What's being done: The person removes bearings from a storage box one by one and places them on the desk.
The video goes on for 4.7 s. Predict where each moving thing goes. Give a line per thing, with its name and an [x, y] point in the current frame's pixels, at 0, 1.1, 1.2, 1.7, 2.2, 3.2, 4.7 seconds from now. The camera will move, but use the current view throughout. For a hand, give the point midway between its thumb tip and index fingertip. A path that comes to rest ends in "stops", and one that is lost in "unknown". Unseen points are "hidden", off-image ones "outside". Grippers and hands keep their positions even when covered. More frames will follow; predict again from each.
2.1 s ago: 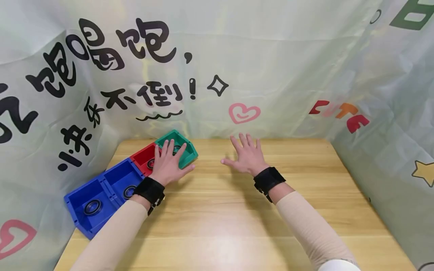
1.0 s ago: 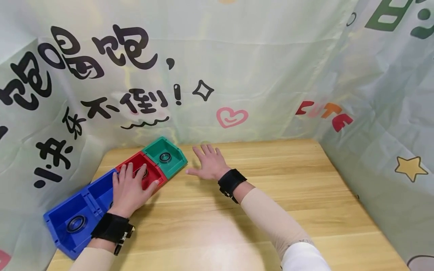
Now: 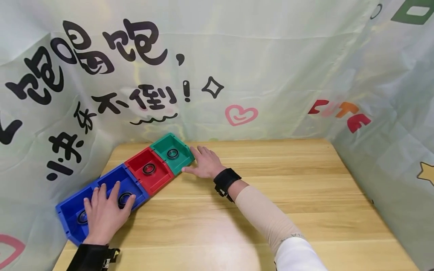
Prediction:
blue, red and green four-compartment storage box: [125, 187] [125, 187] [125, 186] [126, 187] [126, 187] [130, 186] [135, 184]
left hand: [127, 191] [80, 212] [75, 214] [65, 223] [63, 224] [67, 219] [75, 211]
right hand: [189, 158] [186, 154] [185, 154] [187, 150] [189, 148] [193, 150] [199, 151]

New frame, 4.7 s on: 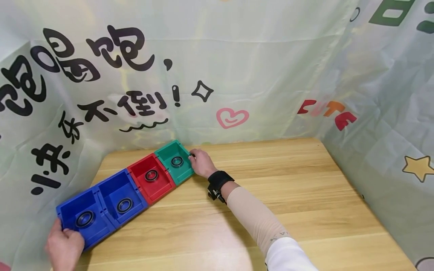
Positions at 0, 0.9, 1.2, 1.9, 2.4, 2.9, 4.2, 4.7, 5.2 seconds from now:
blue, red and green four-compartment storage box: [126, 192] [130, 191] [132, 190] [135, 189] [138, 188] [140, 187] [145, 185] [148, 184] [150, 183]
left hand: [62, 225] [64, 222] [66, 220] [70, 216] [73, 214] [76, 211] [82, 206] [85, 204] [88, 203]
right hand: [192, 155] [195, 156] [196, 156] [200, 156] [202, 156] [205, 157] [211, 158] [213, 158] [215, 158]

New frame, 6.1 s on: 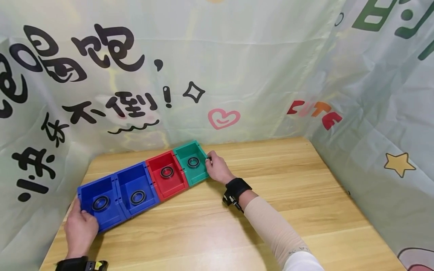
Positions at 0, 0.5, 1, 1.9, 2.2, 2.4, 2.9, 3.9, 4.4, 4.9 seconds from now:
blue, red and green four-compartment storage box: [143, 185] [144, 185] [144, 185] [144, 185] [145, 184] [146, 184] [147, 183] [151, 183] [153, 182] [155, 182]
left hand: [78, 206] [79, 206] [79, 205] [79, 205] [81, 204] [82, 204] [83, 202] [88, 200] [91, 198] [94, 196]
right hand: [209, 159] [210, 159] [210, 159] [210, 159] [212, 159] [212, 159] [214, 159] [217, 160] stops

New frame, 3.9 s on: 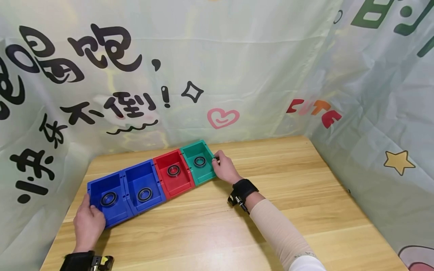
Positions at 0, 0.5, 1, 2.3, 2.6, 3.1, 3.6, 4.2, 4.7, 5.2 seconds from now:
blue, red and green four-compartment storage box: [151, 183] [152, 182] [154, 182] [161, 180] [162, 179] [164, 179] [167, 178] [170, 177] [171, 177] [173, 176]
left hand: [88, 200] [90, 199] [93, 197] [100, 192] [100, 191] stops
right hand: [217, 159] [218, 159] [219, 159] [224, 159] [225, 160] [227, 160] [229, 160] [232, 160] [233, 160] [235, 160]

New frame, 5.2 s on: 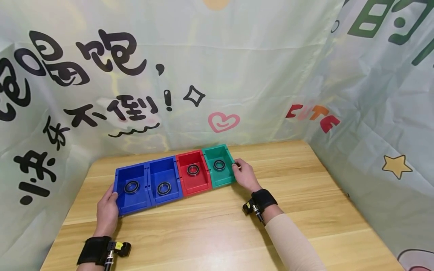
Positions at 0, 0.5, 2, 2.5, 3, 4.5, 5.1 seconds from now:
blue, red and green four-compartment storage box: [174, 179] [176, 179] [181, 177] [184, 177] [185, 176] [190, 175] [191, 175]
right hand: [236, 164] [238, 164] [243, 166] [245, 167] [247, 167] [251, 168] [252, 168]

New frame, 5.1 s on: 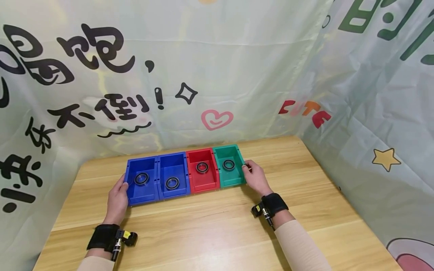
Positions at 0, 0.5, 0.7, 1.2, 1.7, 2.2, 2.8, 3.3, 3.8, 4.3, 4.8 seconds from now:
right hand: [246, 166] [248, 166] [249, 166] [249, 166] [249, 166] [249, 166] [249, 165] [247, 162] [244, 155] [234, 155] [228, 157]

